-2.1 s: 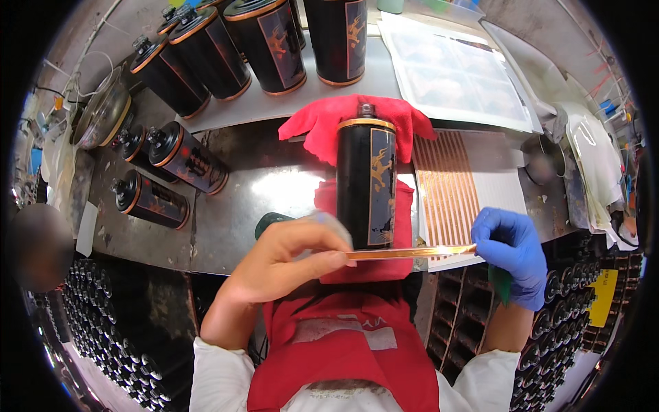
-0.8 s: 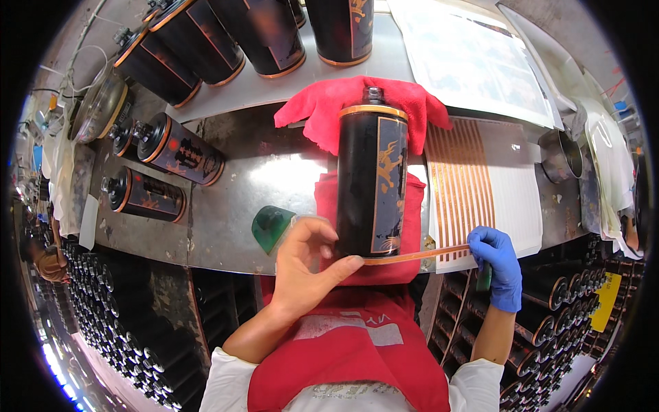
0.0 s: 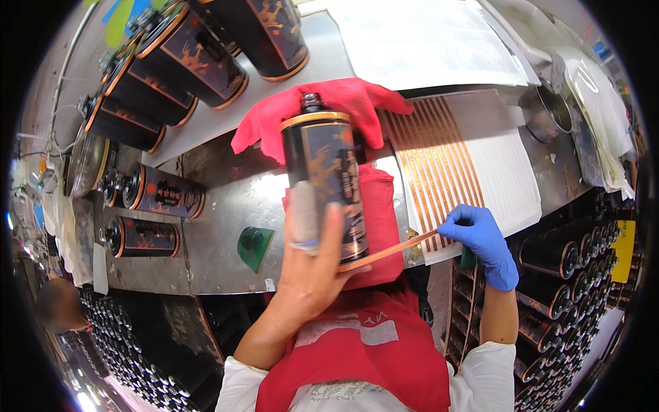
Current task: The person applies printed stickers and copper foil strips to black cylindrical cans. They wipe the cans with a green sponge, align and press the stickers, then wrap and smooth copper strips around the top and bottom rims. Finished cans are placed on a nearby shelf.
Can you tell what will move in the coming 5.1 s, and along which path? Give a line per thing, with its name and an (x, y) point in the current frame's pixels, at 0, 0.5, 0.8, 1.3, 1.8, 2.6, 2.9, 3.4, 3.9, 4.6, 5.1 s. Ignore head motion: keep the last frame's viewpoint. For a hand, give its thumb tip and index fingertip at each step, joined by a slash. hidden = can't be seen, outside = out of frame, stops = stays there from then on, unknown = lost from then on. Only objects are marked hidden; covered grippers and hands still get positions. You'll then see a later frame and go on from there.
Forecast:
copper foil strip: (386, 252) (373, 265) (362, 266) (342, 271) (347, 268) (338, 273) (346, 267) (354, 263) (362, 260) (362, 259) (355, 263)
green plastic scraper: (468, 257) hidden hidden hidden (420, 287) (410, 283) (424, 253) (414, 238) (422, 248) (420, 252) (421, 255)
left hand: (364, 260)/(339, 203) (361, 272)/(351, 208) (360, 279)/(354, 213) (341, 269)/(286, 209) (363, 268)/(332, 200) (347, 279)/(285, 204) (327, 265)/(285, 192) (340, 259)/(289, 180) (350, 259)/(294, 181) (350, 259)/(293, 182) (345, 260)/(288, 182)
right hand: (442, 230)/(446, 231) (422, 258)/(426, 256) (425, 250)/(430, 249) (386, 256)/(394, 253) (378, 257)/(384, 255) (374, 252)/(379, 249) (416, 192)/(397, 211) (419, 222)/(407, 198) (423, 236)/(421, 208) (420, 248)/(427, 216) (423, 249)/(427, 220)

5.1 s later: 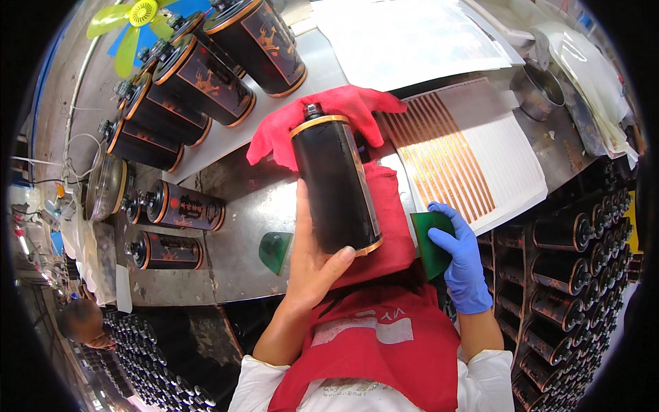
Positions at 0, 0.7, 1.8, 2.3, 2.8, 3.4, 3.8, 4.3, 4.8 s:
green plastic scraper: (431, 241) (430, 241) (424, 244) (423, 243) (427, 247) (421, 251) (415, 251) (424, 247) (411, 255)
left hand: (357, 247)/(299, 182) (361, 247)/(302, 184) (363, 249)/(306, 179) (357, 252)/(302, 178) (371, 262)/(308, 185) (366, 254)/(312, 188) (352, 252)/(318, 185) (387, 244)/(330, 172) (361, 245)/(328, 183)
right hand: (432, 235)/(433, 207) (431, 234)/(431, 209) (426, 234)/(424, 212) (424, 233)/(421, 212) (429, 240)/(433, 212) (423, 242)/(433, 218) (418, 241)/(419, 220) (424, 241)/(430, 215) (410, 245)/(416, 224)

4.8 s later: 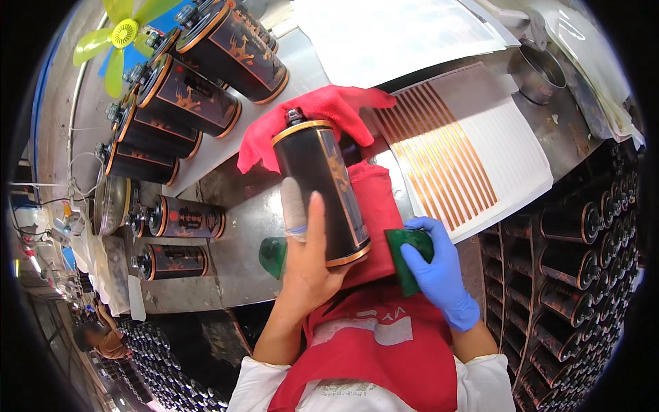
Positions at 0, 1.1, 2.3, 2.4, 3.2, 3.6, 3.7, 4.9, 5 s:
black bottle with copper trim: (320, 188) (320, 194) (321, 186) (322, 187) (319, 193) (325, 208) (323, 212) (590, 114) (590, 114)
copper foil strip: (349, 259) (341, 265) (333, 261) (333, 263) (334, 254) (341, 286) (342, 291) hidden hidden
green plastic scraper: (408, 256) (399, 259) (369, 272) (365, 276) (328, 133) (352, 145) (358, 160) (550, 115) (559, 114)
left hand: (356, 248)/(312, 190) (346, 256)/(287, 204) (341, 256)/(291, 204) (339, 253)/(294, 203) (261, 247)/(254, 225) (233, 271)/(221, 239) (231, 271)/(221, 242) (287, 228)/(298, 190) (298, 248)/(312, 218)
right hand: (406, 246)/(412, 224) (401, 245)/(408, 224) (381, 258)/(388, 232) (374, 263)/(380, 236) (290, 118)/(299, 114) (294, 141)/(309, 126) (301, 145)/(317, 129) (597, 74)/(595, 76) (553, 70)/(543, 70)

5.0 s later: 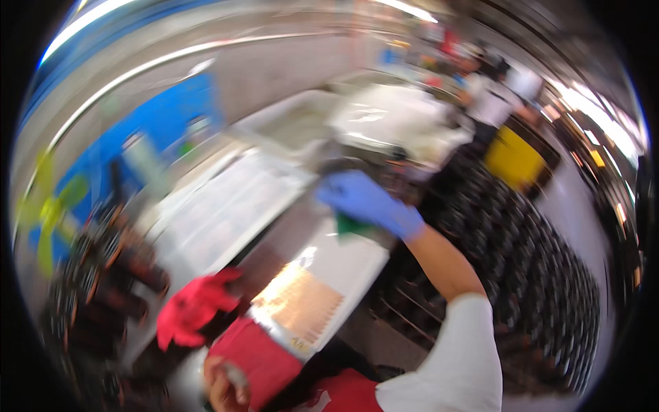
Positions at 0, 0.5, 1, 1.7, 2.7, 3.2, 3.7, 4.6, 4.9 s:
green plastic scraper: (352, 222) (299, 403) outside (295, 392) (270, 268) (270, 212) (415, 97) (320, 191) (286, 209)
black bottle without trim: hidden hidden hidden outside (229, 342) stops
translucent white cover sheet: (229, 216) (229, 216) (229, 216) (229, 216) (231, 213) (230, 201) (390, 83) (386, 131) (386, 131)
ornate printed label: hidden hidden hidden hidden hidden hidden (274, 196) (269, 198) (223, 216)
left hand: (226, 381)/(226, 361) outside/(223, 406) unknown
right hand: (333, 200)/(332, 200) (247, 389)/(254, 390) outside (262, 392)/(241, 373) (242, 263)/(236, 258) (246, 184)/(250, 181) (405, 86)/(400, 89) (305, 170)/(312, 168) (261, 185)/(264, 181)

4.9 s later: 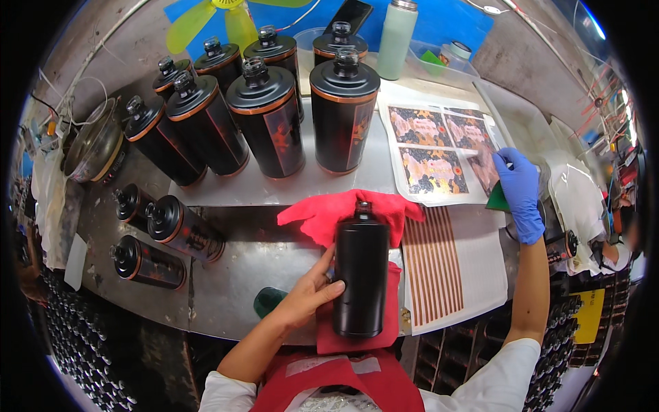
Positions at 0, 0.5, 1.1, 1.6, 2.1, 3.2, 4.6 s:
green plastic scraper: (497, 198) (491, 326) (415, 311) (410, 287) (405, 284) (400, 343) (399, 213)
ornate printed label: (486, 168) (454, 290) (359, 310) (360, 278) (361, 275) (363, 279) (359, 281)
left hand: (346, 286)/(334, 248) (353, 296)/(323, 240) (340, 275)/(339, 266) (338, 241)/(337, 241) (338, 239)/(333, 236) (349, 310)/(337, 262) (275, 313)/(262, 290)
right hand: (498, 158)/(499, 156) (462, 281)/(460, 263) (387, 274)/(386, 265) (388, 243)/(389, 243) (387, 240)/(389, 238) (374, 313)/(380, 280) (373, 219)/(361, 202)

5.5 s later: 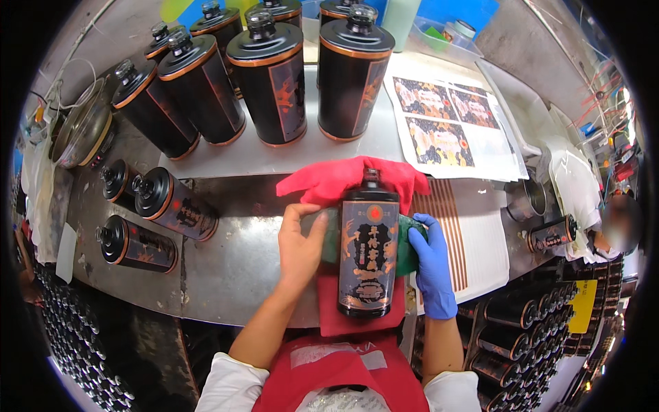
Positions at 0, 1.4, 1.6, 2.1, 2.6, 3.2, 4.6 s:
green plastic scraper: (409, 244) (431, 205) (384, 291) (405, 205) (422, 167) (406, 165) hidden
green plastic scraper: (329, 237) (322, 209) (344, 294) (337, 211) (364, 185) (361, 181) (263, 288)
left hand: (327, 219)/(319, 212) (325, 219)/(327, 207) (335, 303)/(353, 302) (337, 221)/(338, 205) (363, 193)/(368, 179) (362, 189)/(369, 175) (289, 301)/(277, 273)
right hand: (413, 233)/(417, 218) (424, 215)/(435, 206) (396, 301)/(396, 300) (406, 212)/(408, 190) (412, 178)/(414, 159) (398, 174)/(394, 152) (475, 275)/(472, 273)

